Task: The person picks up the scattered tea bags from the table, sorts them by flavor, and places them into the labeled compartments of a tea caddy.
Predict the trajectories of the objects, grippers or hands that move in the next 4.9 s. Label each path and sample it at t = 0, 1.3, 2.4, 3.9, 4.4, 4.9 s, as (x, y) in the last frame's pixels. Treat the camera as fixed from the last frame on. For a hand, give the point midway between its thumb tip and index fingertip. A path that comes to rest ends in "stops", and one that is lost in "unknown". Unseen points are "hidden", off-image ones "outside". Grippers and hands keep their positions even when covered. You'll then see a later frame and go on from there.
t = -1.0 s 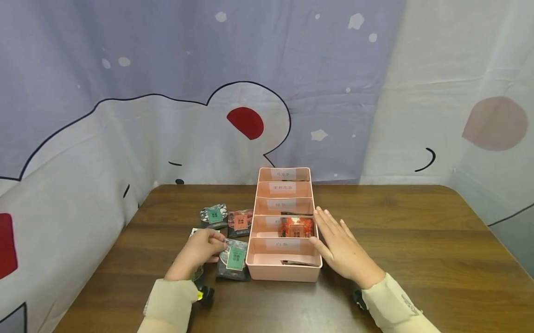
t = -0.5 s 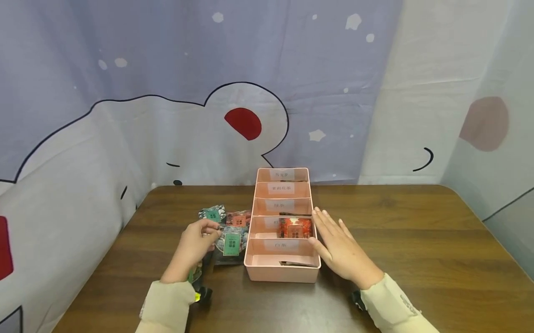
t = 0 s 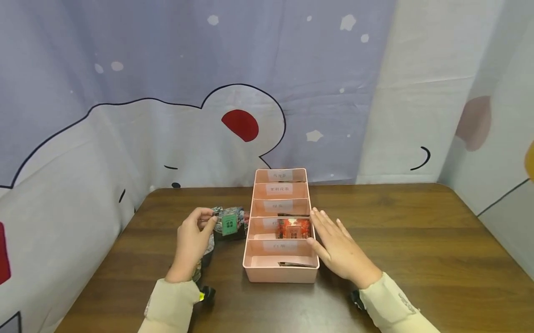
gray tea bag with green label: (229, 223) (270, 190) hidden hidden hidden hidden
left hand: (213, 214) (252, 184) (277, 209) (225, 207) (226, 213) (226, 213)

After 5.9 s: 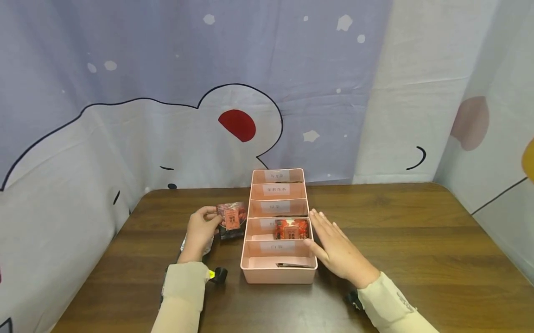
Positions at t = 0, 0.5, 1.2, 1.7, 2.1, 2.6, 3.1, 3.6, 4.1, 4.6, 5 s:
dark red tea bag with orange label: (232, 219) (224, 206) (244, 202) (266, 211) (277, 220) (290, 228) stops
left hand: (218, 212) (209, 202) (226, 197) (250, 208) (259, 216) (271, 224) (263, 216) (228, 200) (200, 206) (195, 216) (196, 218)

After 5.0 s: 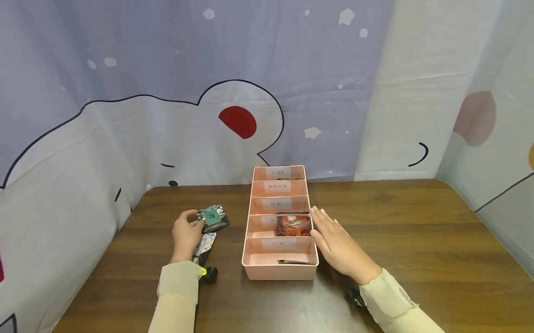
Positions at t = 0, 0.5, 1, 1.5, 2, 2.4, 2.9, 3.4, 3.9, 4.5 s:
floral tea bag with teal label: (212, 217) (215, 215) (218, 212) (224, 202) (233, 190) (254, 181) (271, 178) (278, 182) (282, 194) (278, 195)
left hand: (197, 216) (198, 212) (203, 208) (209, 201) (219, 192) (236, 182) (255, 178) (263, 183) (267, 190) unknown

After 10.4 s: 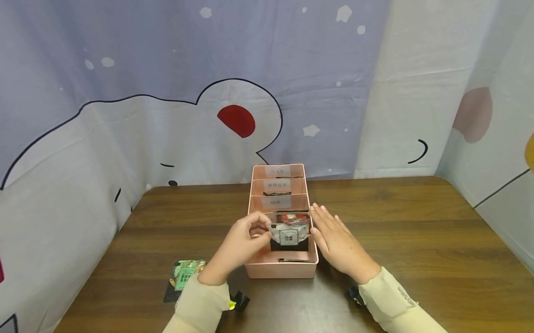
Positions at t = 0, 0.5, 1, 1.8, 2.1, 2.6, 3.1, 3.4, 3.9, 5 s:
white and black tea bag: (289, 236) (296, 256) stops
green and yellow tea bag: (184, 277) (184, 277) (184, 277) (184, 277) (184, 277) (184, 277) (188, 281) (190, 278) (193, 266) (216, 227)
left hand: (269, 231) (275, 249) (274, 239) (218, 234) (201, 245) (186, 261) (185, 267) (187, 264) (190, 246) (204, 211)

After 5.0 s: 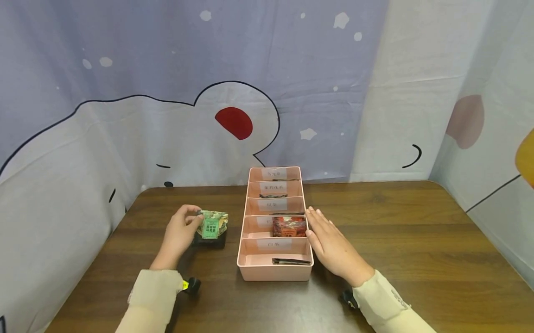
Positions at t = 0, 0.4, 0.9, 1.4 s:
green and yellow tea bag: (211, 228) (214, 206) (228, 182) hidden
left hand: (200, 212) (201, 196) (214, 176) unknown

